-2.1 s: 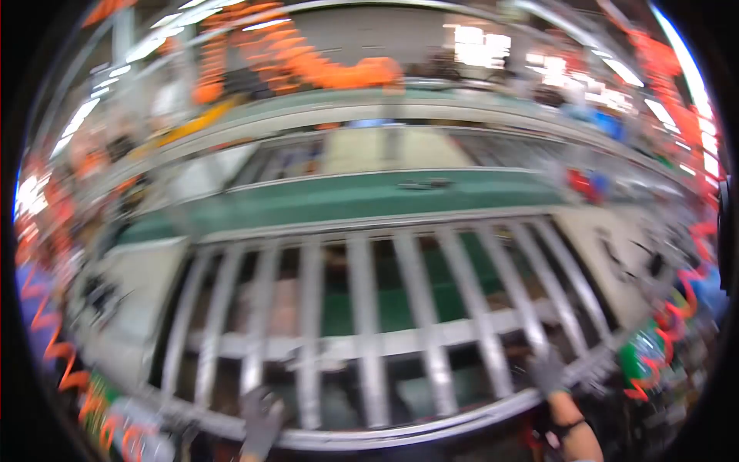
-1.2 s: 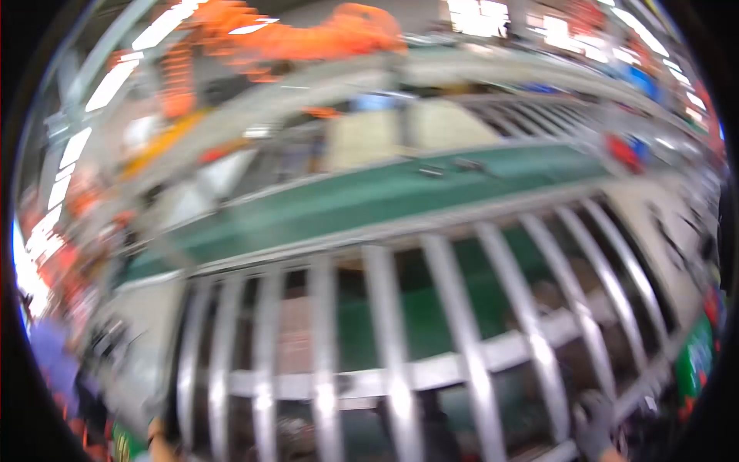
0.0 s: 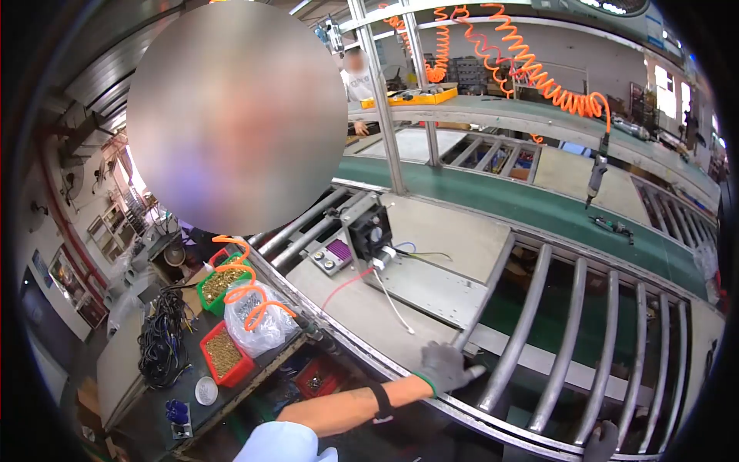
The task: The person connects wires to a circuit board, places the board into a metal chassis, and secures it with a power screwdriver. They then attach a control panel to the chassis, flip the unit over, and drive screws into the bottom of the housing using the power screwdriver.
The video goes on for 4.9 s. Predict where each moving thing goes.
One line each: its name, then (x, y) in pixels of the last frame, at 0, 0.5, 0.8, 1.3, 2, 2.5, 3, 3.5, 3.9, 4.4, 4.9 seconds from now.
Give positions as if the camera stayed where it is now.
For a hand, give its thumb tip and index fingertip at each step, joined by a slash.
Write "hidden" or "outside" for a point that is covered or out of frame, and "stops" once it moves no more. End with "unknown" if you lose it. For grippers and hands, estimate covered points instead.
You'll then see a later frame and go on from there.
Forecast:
beige pallet board: (410, 277) (497, 313) (514, 322) stops
L-shaped metal chassis with fan: (404, 268) (520, 319) (554, 329) (561, 330) (547, 329) (546, 332) (549, 337) (495, 361) (504, 368) (510, 365) (502, 368)
gray and purple control panel: (333, 255) (429, 289) (456, 295) (483, 273) (476, 264) (583, 267) (575, 270) stops
black power cord: hidden (431, 244) (505, 240) (505, 240) (505, 240) (505, 240) (505, 240) (454, 286) (458, 280) (469, 296) (469, 296)
left hand: (481, 369)/(449, 359) (444, 354)/(445, 335) (451, 327)/(439, 300) (471, 278)/(466, 260) (456, 255)/(458, 247) (516, 319)/(519, 300) (515, 345)/(509, 322) (449, 292)/(441, 296) (475, 271)/(464, 256) (470, 336)/(481, 298) (463, 306)/(470, 317)
right hand: (599, 428)/(604, 421) (574, 406)/(584, 390) (547, 374)/(559, 363) (554, 370)/(561, 367) (539, 264)/(538, 280) (598, 262)/(591, 270) (561, 365)/(572, 355) (533, 405)/(549, 399) (543, 400)/(559, 399) (540, 383)/(553, 371) (518, 346)/(518, 351)

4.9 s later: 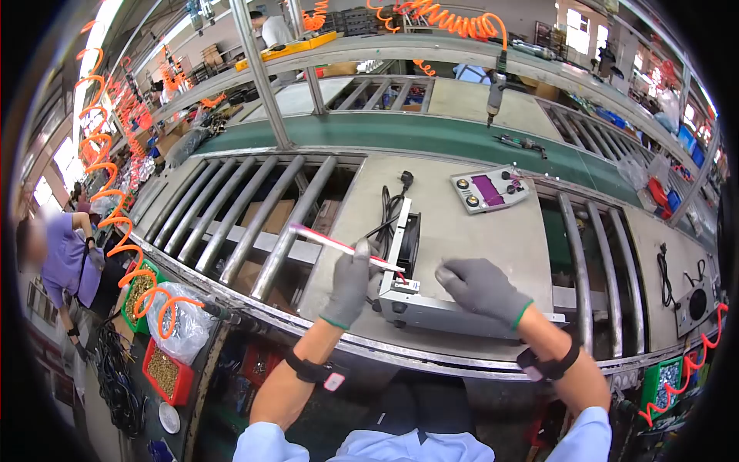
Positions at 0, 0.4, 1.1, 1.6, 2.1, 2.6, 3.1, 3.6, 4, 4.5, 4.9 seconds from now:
L-shaped metal chassis with fan: (433, 303) (432, 304) (414, 275) (425, 297) (436, 296) (436, 296) (436, 296) (442, 294) (430, 291) stops
left hand: (367, 246)/(379, 256) (359, 275)/(383, 280) (323, 289)/(350, 322) (166, 377)/(160, 368) (158, 365)/(158, 360) (140, 372)/(155, 370) (155, 373)/(156, 370) (163, 366)/(166, 370) (429, 353)/(429, 349) (468, 337)/(467, 332) (456, 341)/(450, 336)
right hand: (440, 276)/(443, 281) (437, 314)/(435, 307) (375, 317)/(365, 272) (414, 323)/(401, 281) (476, 345)/(481, 317) (492, 381)/(495, 361) (525, 361)/(528, 339) (518, 315)/(533, 285) (531, 317)/(548, 291) (608, 403)/(620, 397) (606, 411)/(612, 417)

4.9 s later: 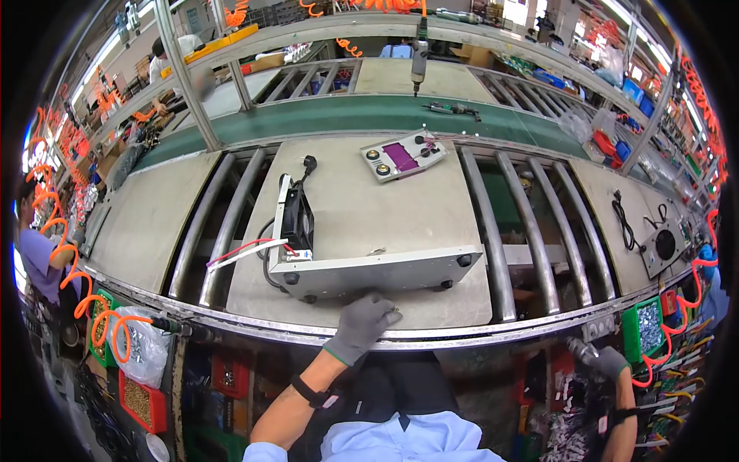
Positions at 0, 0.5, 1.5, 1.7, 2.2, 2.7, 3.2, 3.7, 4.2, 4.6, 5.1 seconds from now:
silver pneumatic screwdriver with red hose: (589, 355) (478, 387) (362, 386) (344, 392) (348, 384) (366, 382) (392, 373) (457, 367) (470, 364) (469, 354) (455, 347)
left hand: (398, 314)/(392, 309) (366, 319)/(373, 313) (303, 339)/(312, 346) (293, 345)/(304, 350) (137, 351)/(138, 350) (137, 346)/(135, 344) (138, 365)/(142, 366) (377, 313)/(379, 312) (369, 310)/(370, 303) (347, 320)/(345, 320) (389, 293)/(391, 289)
right hand: (586, 362)/(594, 367) (477, 427)/(470, 402) (370, 416)/(373, 391) (359, 426)/(356, 415) (357, 417)/(355, 387) (374, 417)/(375, 388) (396, 408)/(397, 378) (448, 400)/(459, 381) (464, 393)/(473, 374) (466, 384)/(472, 363) (448, 380)/(458, 356)

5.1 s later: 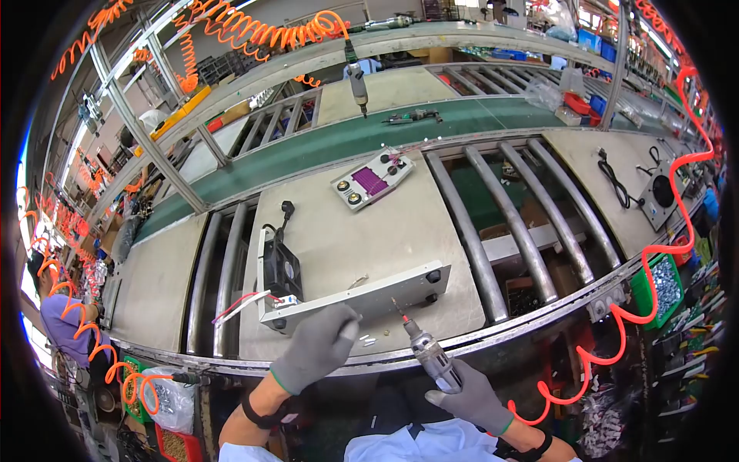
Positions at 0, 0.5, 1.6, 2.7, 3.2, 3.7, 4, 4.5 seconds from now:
L-shaped metal chassis with fan: (335, 295) (335, 295) (337, 297) (340, 294) (350, 292) stops
silver pneumatic screwdriver with red hose: (434, 362) (420, 366) (408, 362) (413, 365) (426, 356) (433, 385) (422, 391) (424, 385)
left hand: (350, 325)/(352, 321) (351, 261)/(350, 265) (381, 278)/(378, 283) (387, 269)/(380, 274) (386, 331)/(388, 327) (389, 324)/(392, 326) (379, 335)/(383, 339) (372, 340)/(371, 335)
right hand: (429, 396)/(442, 369) (408, 398)/(424, 381) (394, 396)/(408, 388) (403, 387)/(412, 384) (419, 383)/(429, 376) (426, 411)/(438, 399) (418, 418)/(428, 404) (419, 410)/(427, 403)

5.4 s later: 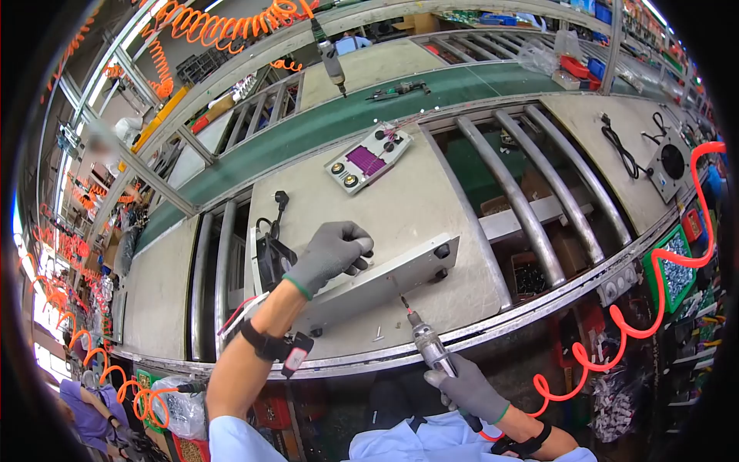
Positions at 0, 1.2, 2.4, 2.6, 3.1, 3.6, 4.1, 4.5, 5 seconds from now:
silver pneumatic screwdriver with red hose: (435, 357) (425, 354) (452, 374) (449, 375) (428, 383) (407, 396) (409, 398) (417, 384) (364, 383)
left hand: (369, 243)/(370, 249) (388, 284)/(394, 281) (398, 330)/(396, 324) (396, 325)/(396, 319) (382, 321)/(388, 320) (356, 337)/(366, 342) (365, 346)/(373, 351) (368, 342)/(361, 338) (284, 296)/(289, 293)
right hand: (429, 377)/(435, 371) (421, 377)/(425, 380) (446, 401)/(454, 393) (442, 404)/(450, 394) (420, 412)/(434, 397) (404, 427)/(417, 410) (406, 427)/(417, 415) (408, 412)/(420, 404) (356, 411)/(370, 400)

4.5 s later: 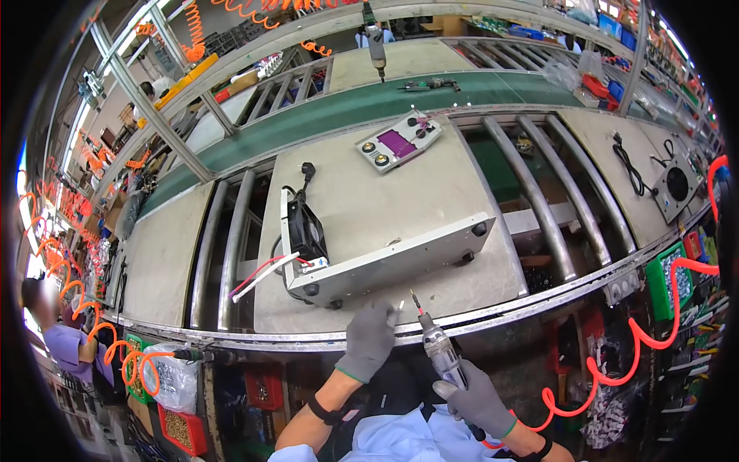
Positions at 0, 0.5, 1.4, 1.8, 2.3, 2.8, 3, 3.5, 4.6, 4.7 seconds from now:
silver pneumatic screwdriver with red hose: (445, 357) (394, 351) (377, 353) (378, 354) (460, 371) (447, 369) (437, 371) (437, 373) (403, 353) (403, 353)
left hand: (392, 314)/(385, 310) (324, 251)/(328, 250) (352, 263)/(342, 266) (353, 252)/(341, 254) (434, 300)/(433, 293) (412, 302)/(416, 308) (402, 307)/(404, 316) (399, 316)/(403, 319) (368, 251)/(365, 255) (369, 255)/(366, 258)
right hand: (435, 385)/(444, 379) (385, 381)/(396, 372) (372, 379)/(373, 377) (372, 383)/(379, 382) (452, 399)/(459, 393) (441, 397)/(450, 385) (433, 402)/(444, 387) (436, 400)/(440, 392) (397, 376)/(404, 374) (396, 376)/(403, 374)

